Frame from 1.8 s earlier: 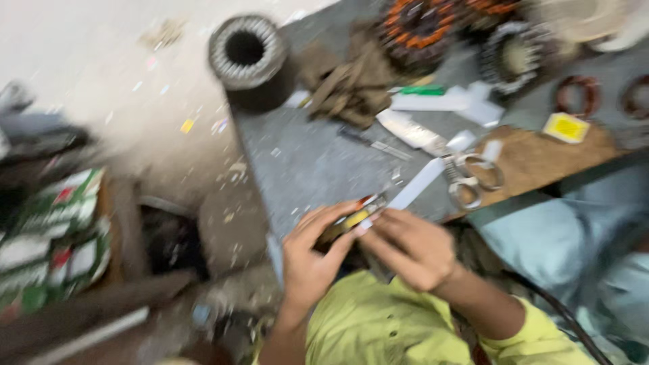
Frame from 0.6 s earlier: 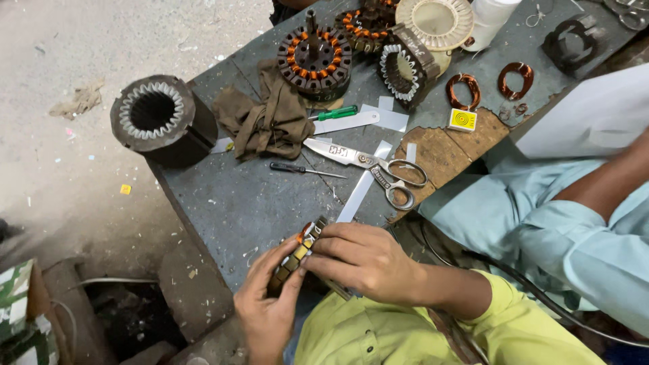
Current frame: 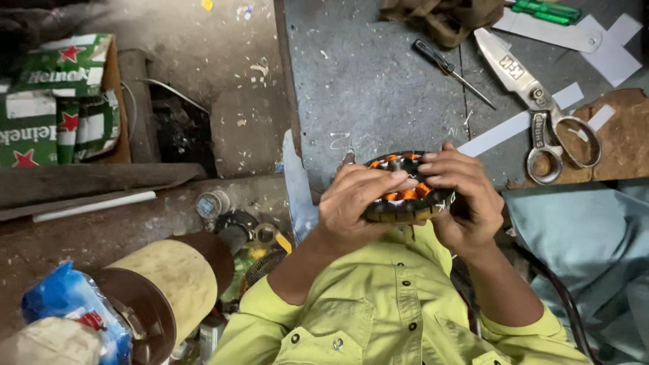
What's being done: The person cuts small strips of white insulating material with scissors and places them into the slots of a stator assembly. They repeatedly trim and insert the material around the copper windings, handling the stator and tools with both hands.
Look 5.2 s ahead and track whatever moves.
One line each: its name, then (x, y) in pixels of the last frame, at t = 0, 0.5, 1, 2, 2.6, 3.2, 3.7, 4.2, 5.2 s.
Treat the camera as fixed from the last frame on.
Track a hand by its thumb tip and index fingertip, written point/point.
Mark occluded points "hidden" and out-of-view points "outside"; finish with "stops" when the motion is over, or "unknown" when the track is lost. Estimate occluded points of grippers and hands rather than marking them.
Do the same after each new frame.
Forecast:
stator with copper windings and shaft: (402, 189) (397, 193) (396, 179) (370, 103) stops
large metal scissors: (538, 99) (538, 99) (538, 99) (549, 105) (524, 238) (446, 221) (446, 217) (534, 108) (534, 97)
long white insulation strip: (513, 126) (513, 126) (513, 126) (513, 126) (503, 128) (505, 131) (473, 116) stops
small white insulation piece: hidden hidden hidden hidden hidden hidden (429, 150) (424, 175) (451, 192)
left hand: (415, 211)/(398, 174) (409, 231)/(393, 188) (408, 199)/(387, 158) (434, 204)/(448, 156) (431, 161)/(434, 137) (431, 157)/(429, 131) (429, 157)/(426, 133) (415, 181)/(419, 161) (440, 209)/(444, 196)
right hand: (424, 195)/(434, 175) (436, 195)/(430, 187) (411, 183)/(422, 153) (556, 162)/(591, 107) (480, 254)/(510, 237) (440, 270)/(446, 209) (431, 257)/(447, 211) (513, 166)/(555, 103) (460, 196)/(459, 187)

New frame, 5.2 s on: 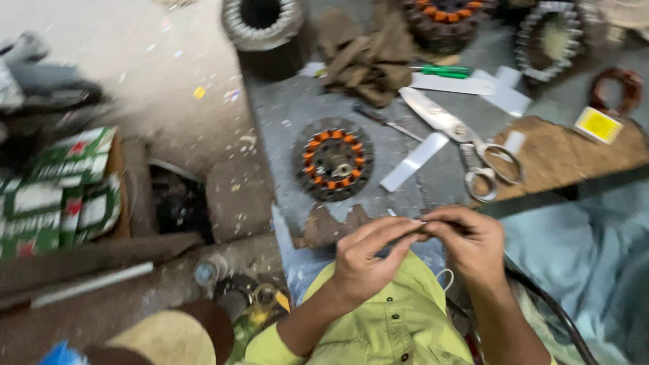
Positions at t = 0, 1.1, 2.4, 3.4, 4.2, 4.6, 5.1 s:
large metal scissors: (464, 137) (464, 137) (464, 137) (468, 134) (542, 231) (451, 258) (446, 248)
long white insulation strip: (415, 161) (415, 161) (415, 161) (416, 156) (437, 181) (446, 163) (445, 147)
small white insulation piece: (418, 222) (420, 200) hidden hidden hidden hidden hidden
left hand: (407, 238)/(406, 225) (344, 181)/(339, 152) (348, 163)/(349, 142) (410, 226)/(396, 179) (379, 215)/(387, 200) (413, 192)/(412, 170) (415, 195)/(410, 173)
right hand: (431, 225)/(428, 217) (429, 201)/(427, 196) (369, 176)/(372, 169) (492, 186)/(494, 139) (497, 252)/(530, 231) (452, 307)/(452, 245) (441, 286)/(448, 240)

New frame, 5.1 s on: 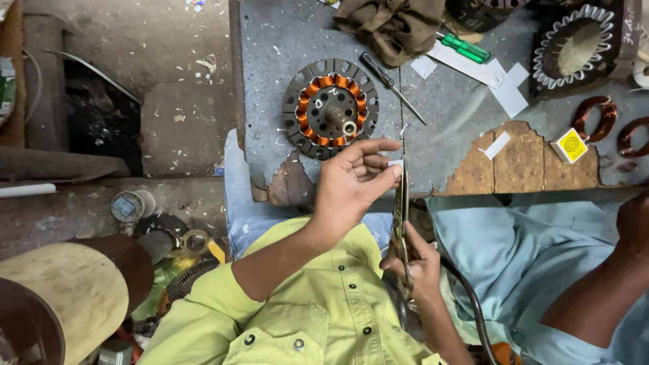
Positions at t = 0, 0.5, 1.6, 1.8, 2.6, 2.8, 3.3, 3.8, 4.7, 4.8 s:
large metal scissors: (401, 228) (463, 130) (454, 119) stops
long white insulation strip: (442, 130) (446, 112) stops
small white insulation piece: (396, 165) (405, 197) (369, 192) hidden hidden hidden hidden hidden hidden hidden
left hand: (397, 172)/(397, 148) (398, 200)/(405, 183) (351, 194)/(358, 186) (304, 159)/(283, 113) (330, 146)/(303, 94) (337, 153)/(316, 96) (346, 158)/(318, 100) (345, 161)/(325, 107) (323, 160)/(314, 85) (326, 159)/(322, 86)
right hand: (385, 262)/(401, 221) (442, 175)/(476, 120) (381, 188)/(379, 184) (372, 168)/(377, 161) (339, 173)/(339, 159) (353, 155)/(356, 145) (348, 147)/(350, 133) (342, 148)/(341, 136) stops

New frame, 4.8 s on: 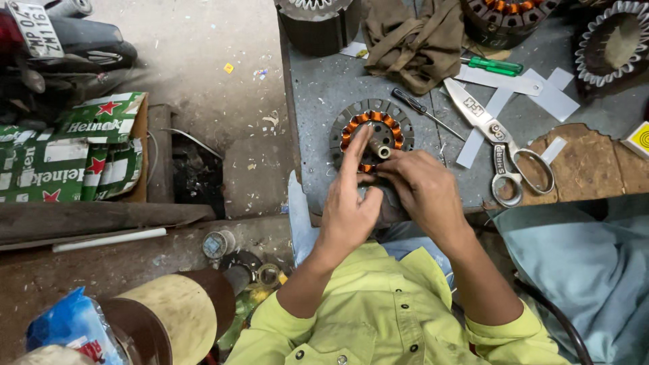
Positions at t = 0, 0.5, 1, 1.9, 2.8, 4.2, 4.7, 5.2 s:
small white insulation piece: hidden hidden hidden hidden hidden hidden (427, 164) (468, 141)
left hand: (372, 185)/(361, 123) (377, 195)/(360, 140) (371, 194)/(354, 134) (382, 154)/(389, 122) (392, 172)/(378, 123) (373, 166)/(365, 156) (399, 190)/(388, 160) (398, 178)/(395, 160)
right hand: (386, 177)/(386, 165) (386, 179)/(386, 167) (384, 181)/(384, 169) (394, 175)/(398, 168) (388, 182)/(392, 169) (377, 184)/(382, 168) (428, 166)/(433, 164) (475, 142)/(480, 143)

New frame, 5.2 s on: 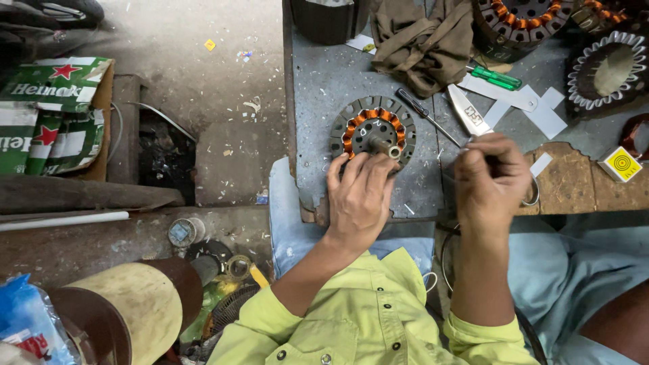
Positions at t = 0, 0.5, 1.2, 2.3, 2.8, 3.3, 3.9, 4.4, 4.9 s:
small white insulation piece: (465, 149) (457, 216) hidden hidden (408, 171) hidden hidden hidden hidden
left hand: (393, 179)/(393, 161) (409, 189)/(416, 178) (415, 206)/(411, 188) (390, 181)/(387, 168) (391, 177)/(386, 167) (387, 176)/(386, 167) stops
right hand: (473, 152)/(476, 153) (468, 210)/(474, 214) (406, 164)/(409, 157) (417, 156)/(422, 149) (419, 176)/(422, 167) (411, 165)/(419, 156) (408, 167)/(425, 164) (408, 172)/(418, 165) (413, 183)/(404, 168)

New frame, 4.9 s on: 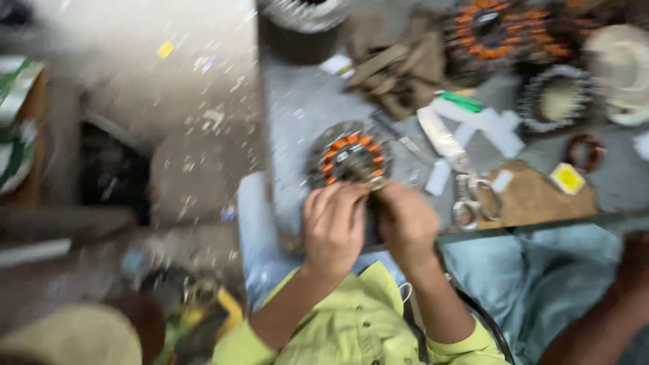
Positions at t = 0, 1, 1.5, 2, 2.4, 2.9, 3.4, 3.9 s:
stator with copper windings and shaft: (351, 162) (353, 162) (353, 162) (348, 163) (346, 169) (349, 178) (356, 183) (360, 186)
left hand: (361, 200)/(363, 190) (322, 216)/(290, 213) (315, 197)/(301, 173) (359, 156)/(354, 139) (354, 153)/(350, 132) (349, 162)/(349, 135) (356, 170)/(353, 146) (325, 158)/(327, 147)
right hand: (388, 202)/(380, 189) (368, 231)/(361, 205) (363, 114)/(367, 101) (372, 186)/(377, 178) (360, 180)/(367, 168) (353, 183)/(363, 171) (386, 164)/(392, 154) (406, 174)/(395, 155)

